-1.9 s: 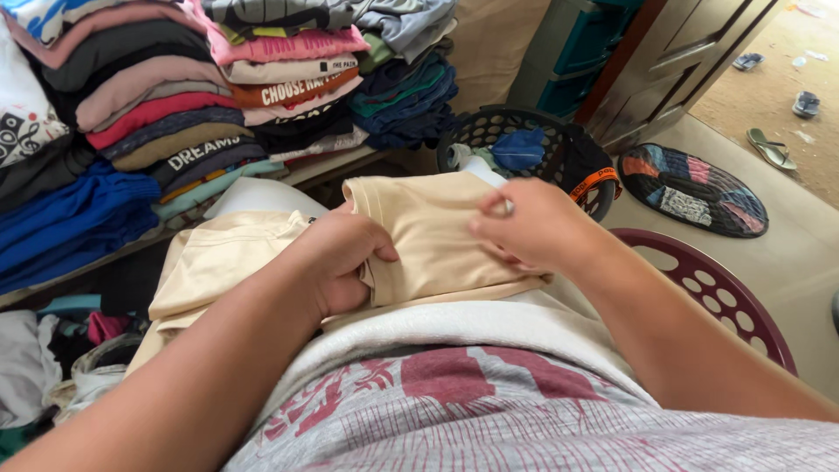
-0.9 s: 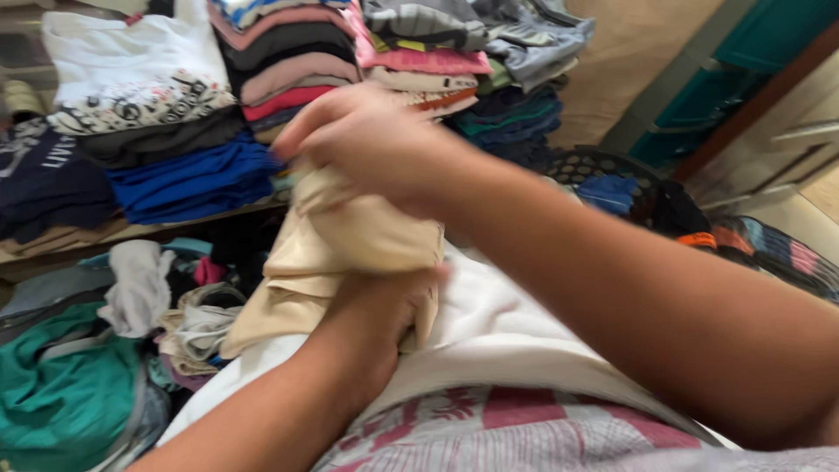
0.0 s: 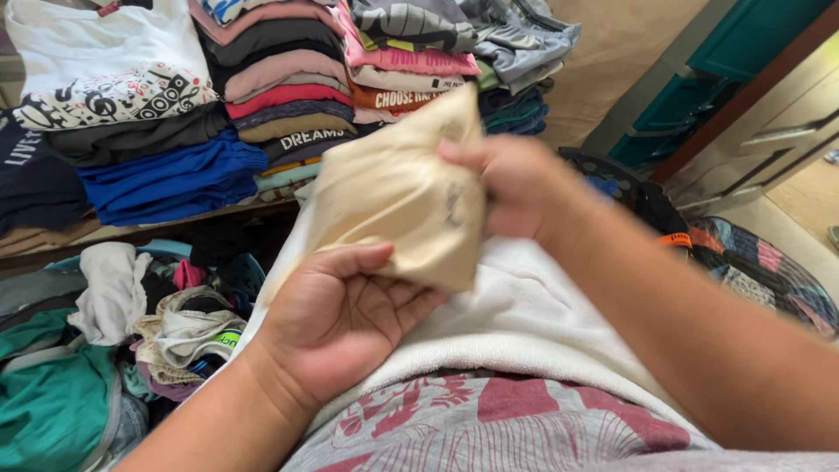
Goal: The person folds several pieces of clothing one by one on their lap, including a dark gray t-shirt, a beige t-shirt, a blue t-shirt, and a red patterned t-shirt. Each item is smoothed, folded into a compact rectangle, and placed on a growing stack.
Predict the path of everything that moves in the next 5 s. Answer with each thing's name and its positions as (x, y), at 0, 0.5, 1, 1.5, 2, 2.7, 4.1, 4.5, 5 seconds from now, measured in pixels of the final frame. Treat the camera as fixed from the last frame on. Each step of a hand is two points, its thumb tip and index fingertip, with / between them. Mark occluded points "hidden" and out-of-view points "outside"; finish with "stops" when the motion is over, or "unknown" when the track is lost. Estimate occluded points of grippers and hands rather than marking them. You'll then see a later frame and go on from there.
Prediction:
beige printed t-shirt: (400, 197) (382, 161) (384, 248) (432, 163) outside (412, 16) stops
pale lavender-gray garment: hidden hidden hidden hidden hidden hidden (601, 198) (653, 244) (661, 247)
crumpled light blue garment: hidden hidden hidden hidden hidden hidden (610, 248) (643, 283) (649, 278)
left hand: (388, 251)/(417, 232) (291, 206)/(358, 242) (335, 257)/(369, 258) (388, 156)/(425, 143) outside (374, 11)/(350, 3) (522, 174)/(521, 161) (578, 212)/(578, 204) (560, 232)/(569, 214)
right hand: (439, 143)/(408, 154) (410, 208)/(387, 181) (449, 257)/(471, 275) (485, 164)/(459, 174) outside (483, 73)/(486, 71) (640, 210)/(641, 204) (693, 280)/(698, 277) (736, 259)/(732, 253)

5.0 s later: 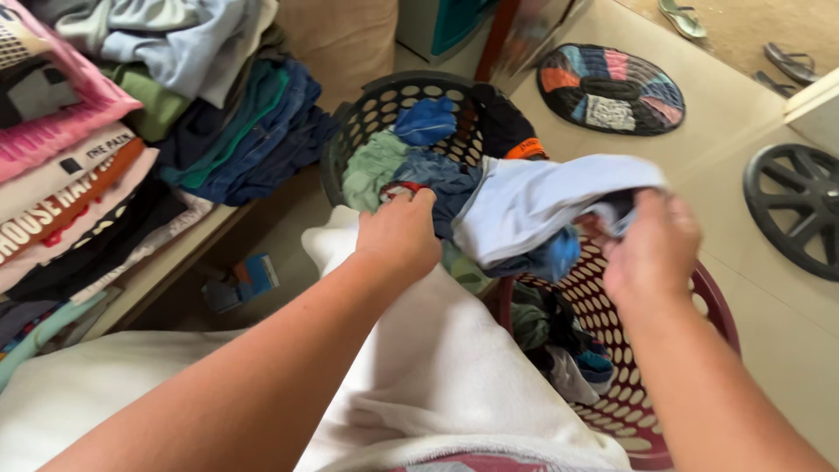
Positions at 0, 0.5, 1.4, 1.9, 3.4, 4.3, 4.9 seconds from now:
blue t-shirt: (439, 186) (473, 211) (416, 153) (388, 150) outside outside outside
pale lavender-gray garment: (551, 203) (616, 250) hidden hidden hidden hidden hidden
crumpled light blue garment: (551, 253) outside stops
left hand: (425, 239)/(428, 203) (435, 240)/(424, 234) (408, 128)/(426, 132) (330, 113)/(356, 108) outside outside outside
right hand: (642, 192)/(636, 185) (641, 286)/(658, 263) (432, 190)/(428, 150) (475, 140)/(478, 143) outside outside (471, 330)/(468, 287)

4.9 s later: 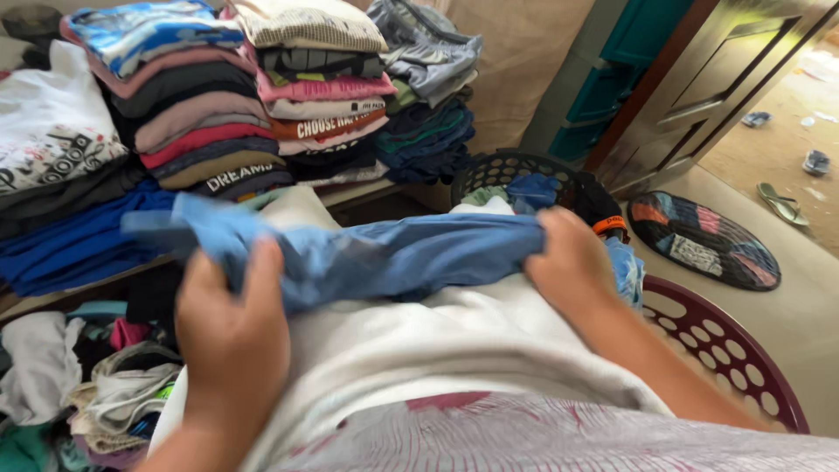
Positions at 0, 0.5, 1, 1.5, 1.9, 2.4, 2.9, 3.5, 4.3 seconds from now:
blue t-shirt: (374, 256) (401, 267) (372, 137) (385, 284) (352, 192) (377, 223) (448, 249) (439, 216) (398, 252)
left hand: (265, 241)/(266, 239) (233, 221)/(235, 218) (162, 87)/(150, 68) (225, 299)/(230, 306) (83, 211)/(79, 206) (132, 165)/(171, 175) (220, 271)/(212, 285) (197, 202)/(199, 178) (95, 309)/(114, 290)
right hand: (536, 255)/(541, 230) (600, 273)/(588, 249) (568, 186)/(585, 170) (510, 219)/(509, 219) (686, 136)/(658, 120) (722, 183)/(705, 183) (714, 210)/(722, 198) (696, 194)/(699, 182) (691, 329)/(674, 315)

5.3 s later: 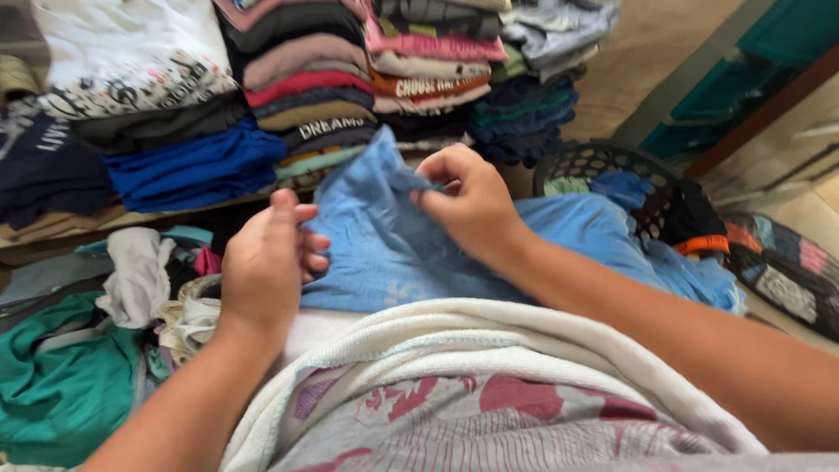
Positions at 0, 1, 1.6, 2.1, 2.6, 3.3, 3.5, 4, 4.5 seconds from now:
blue t-shirt: (426, 243) (448, 245) (455, 254) (459, 244) (456, 227) (463, 257) (439, 254) (419, 248) (483, 252)
left hand: (288, 200)/(311, 217) (310, 190)/(311, 142) (368, 144)/(350, 137) (343, 114)/(334, 103) (327, 86)/(314, 73) (275, 211)/(265, 205) (302, 178)/(277, 199) (277, 223)/(286, 219) (425, 170)/(430, 157)
right hand: (421, 201)/(424, 188) (529, 195)/(509, 180) (603, 217)/(591, 199) (599, 211)/(590, 199) (642, 220)/(656, 213) (722, 296)/(701, 280) (536, 191)/(531, 177) (413, 216)/(401, 200) (596, 209)/(597, 197)

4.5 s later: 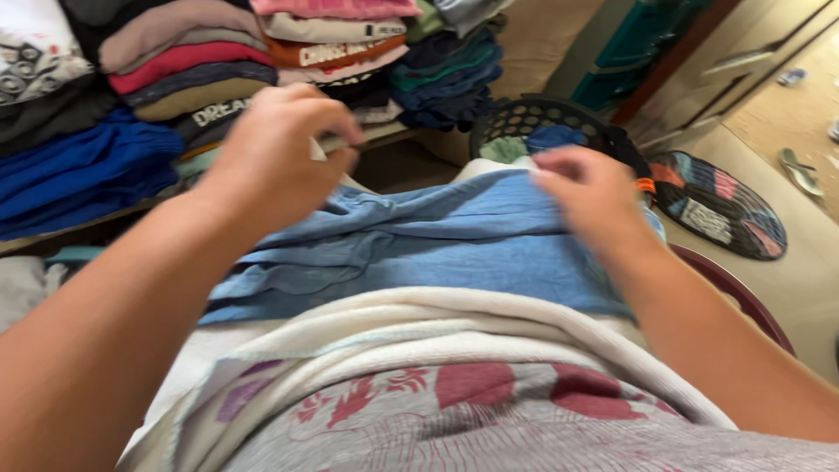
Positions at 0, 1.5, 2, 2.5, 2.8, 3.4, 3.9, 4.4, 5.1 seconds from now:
blue t-shirt: (426, 243) (449, 244) (439, 239) (465, 228) (425, 238) (412, 245) (434, 226) (417, 241) (425, 238)
left hand: (346, 160)/(350, 145) (432, 268)/(435, 233) (440, 250)/(423, 242) (417, 135)/(426, 158) (441, 176)/(466, 213) (395, 165)/(414, 153) (422, 168)/(415, 159) (429, 178)/(383, 190) (464, 214)/(448, 189)
right hand: (538, 182)/(538, 168) (619, 253)/(606, 258) (593, 302)/(581, 313) (676, 170)/(691, 136) (487, 215)/(476, 197) (471, 277)/(460, 236) (480, 256)/(472, 225) (481, 253)/(476, 224) (501, 234)/(503, 202)

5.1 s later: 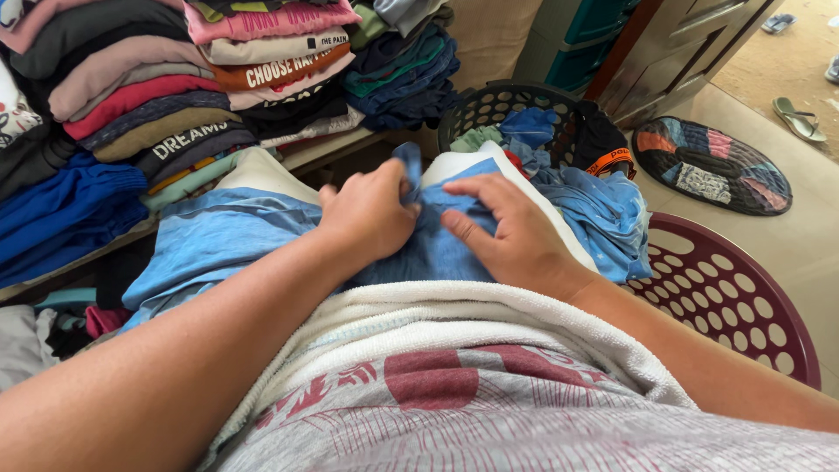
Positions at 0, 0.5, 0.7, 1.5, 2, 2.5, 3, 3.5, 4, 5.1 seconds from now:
blue t-shirt: (380, 236) (380, 239) (383, 240) (210, 280) (182, 250) (291, 73) (220, 268) (245, 194) outside outside
left hand: (419, 208)/(403, 186) (361, 209)/(339, 168) (368, 217)/(357, 187) (272, 266)/(296, 253) (253, 239)/(285, 218) (239, 225)/(277, 227) (140, 256)/(185, 269) (187, 207)/(191, 186) outside (406, 132)/(400, 111)
right hand: (446, 223)/(447, 191) (497, 212)/(537, 195) (493, 217)/(521, 225) (161, 175)/(166, 169) (270, 174)/(260, 207) (271, 14)/outside (215, 231)/(196, 173) (334, 153)/(336, 162) outside (488, 166)/(520, 155)

